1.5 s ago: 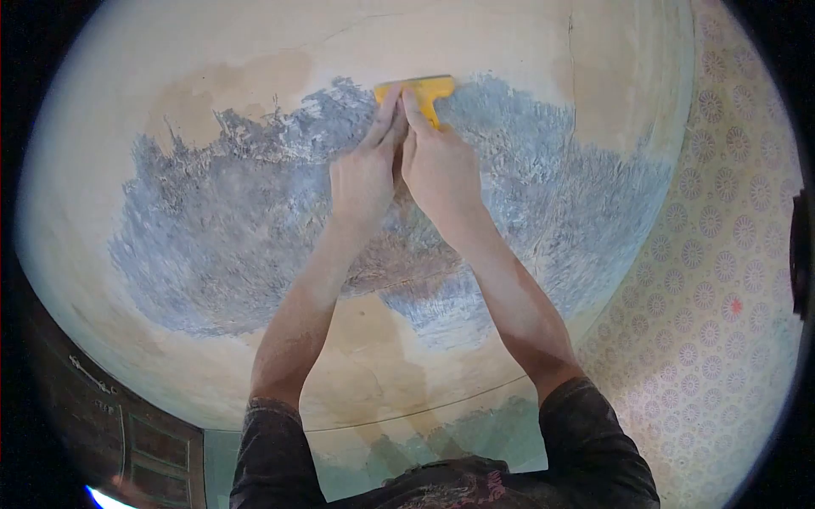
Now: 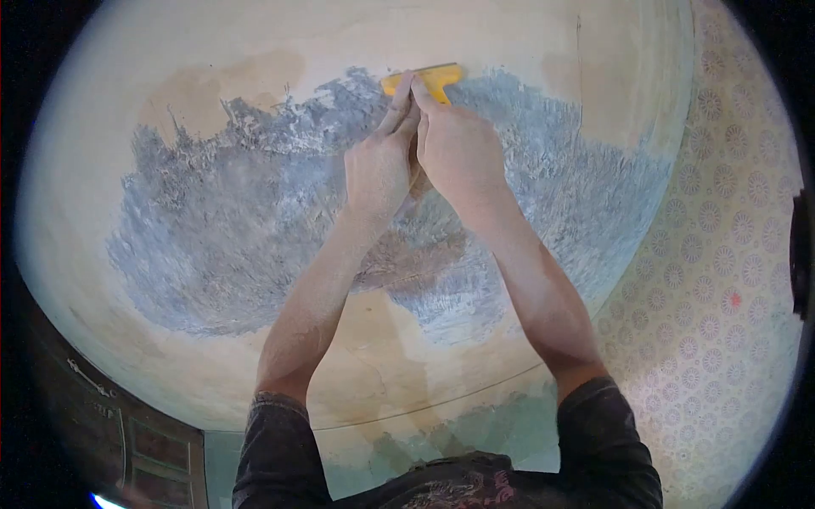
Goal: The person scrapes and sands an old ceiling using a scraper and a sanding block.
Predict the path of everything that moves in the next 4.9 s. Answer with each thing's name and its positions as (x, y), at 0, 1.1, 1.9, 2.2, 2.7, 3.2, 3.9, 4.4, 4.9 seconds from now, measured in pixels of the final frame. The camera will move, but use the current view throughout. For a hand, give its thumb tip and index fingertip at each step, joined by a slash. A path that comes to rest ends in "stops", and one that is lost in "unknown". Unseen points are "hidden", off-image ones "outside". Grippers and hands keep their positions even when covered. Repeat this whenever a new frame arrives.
yellow scraper: (432, 85) (422, 74) (417, 93) (421, 154) (487, 388) (495, 383) (467, 392) (410, 293) (363, 130)
small sanding block: hidden hidden hidden hidden (419, 425) (440, 441) (443, 414) (334, 348) (349, 211)
left hand: (413, 147)/(421, 107) (401, 138)/(412, 103) (390, 147)/(402, 113) (401, 209)/(407, 184) (421, 394)/(425, 395) (428, 414)/(447, 424) (453, 408)/(445, 404) (349, 337)/(348, 321) (351, 182)/(346, 130)
right hand: (425, 126)/(421, 89) (418, 125)/(415, 84) (405, 134)/(401, 89) (415, 205)/(414, 155) (488, 392)/(490, 380) (499, 394)/(502, 402) (470, 404)/(473, 404) (414, 323)/(428, 283) (358, 164)/(363, 119)

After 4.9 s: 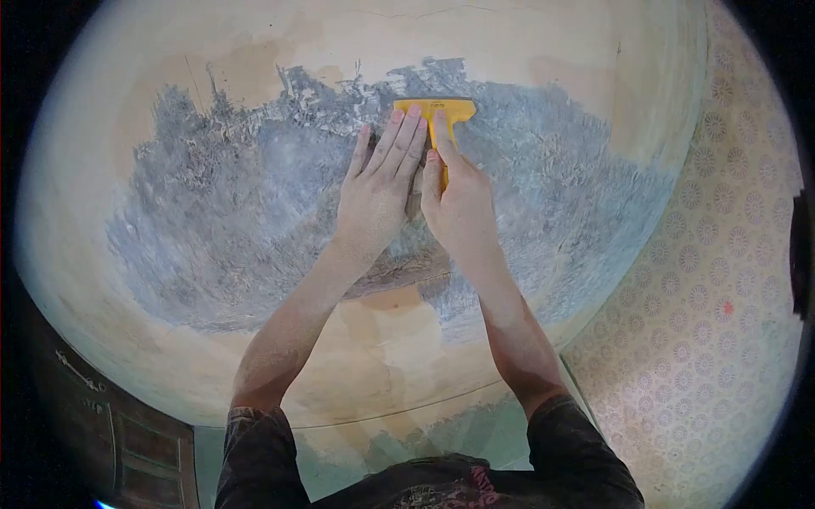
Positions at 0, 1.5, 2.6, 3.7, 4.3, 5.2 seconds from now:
yellow scraper: (438, 122) (448, 107) (445, 91) (475, 101) (486, 91) (480, 77)
small sanding block: (414, 204) hidden hidden hidden hidden (451, 165)
left hand: (415, 174)/(420, 120) (429, 163)/(431, 116) (426, 152)/(429, 108) (444, 151)/(456, 104) (449, 138)/(467, 98) (445, 123)/(463, 84)
right hand: (431, 156)/(440, 111) (439, 144)/(433, 107) (434, 135)/(433, 93) (464, 125)/(459, 91) (476, 116)/(474, 86) (471, 108)/(470, 73)

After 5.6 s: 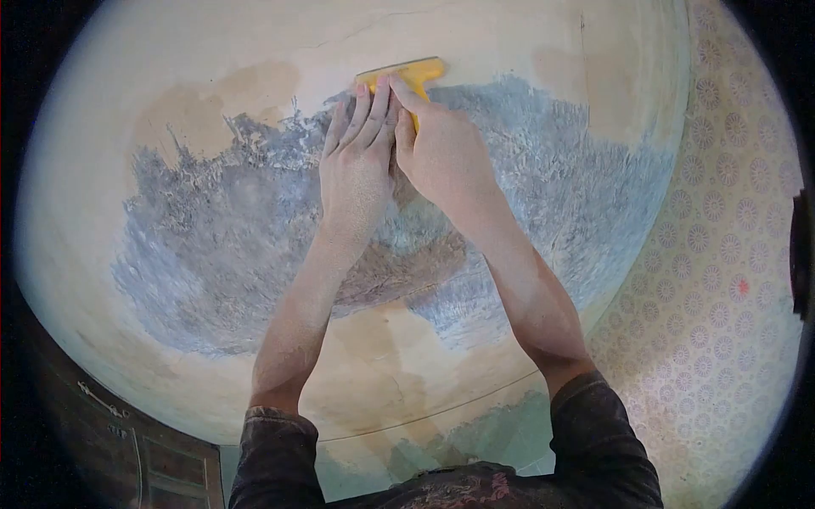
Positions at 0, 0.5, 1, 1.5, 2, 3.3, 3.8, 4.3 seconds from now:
yellow scraper: (411, 84) (445, 115) (454, 94) (457, 99) (465, 105) (451, 75) (462, 319) (493, 411)
small sanding block: hidden hidden hidden hidden hidden hidden (449, 349) (410, 433)
left hand: (392, 142)/(397, 99) (420, 161)/(430, 117) (437, 150)/(442, 106) (439, 151)/(445, 106) (447, 159)/(449, 115) (428, 135)/(440, 97) (442, 352)/(449, 329) (423, 426)/(429, 425)
right hand: (407, 126)/(398, 93) (438, 138)/(429, 107) (451, 128)/(443, 98) (454, 126)/(447, 98) (457, 139)/(454, 104) (447, 122)/(443, 87) (458, 341)/(455, 323) (491, 419)/(501, 403)

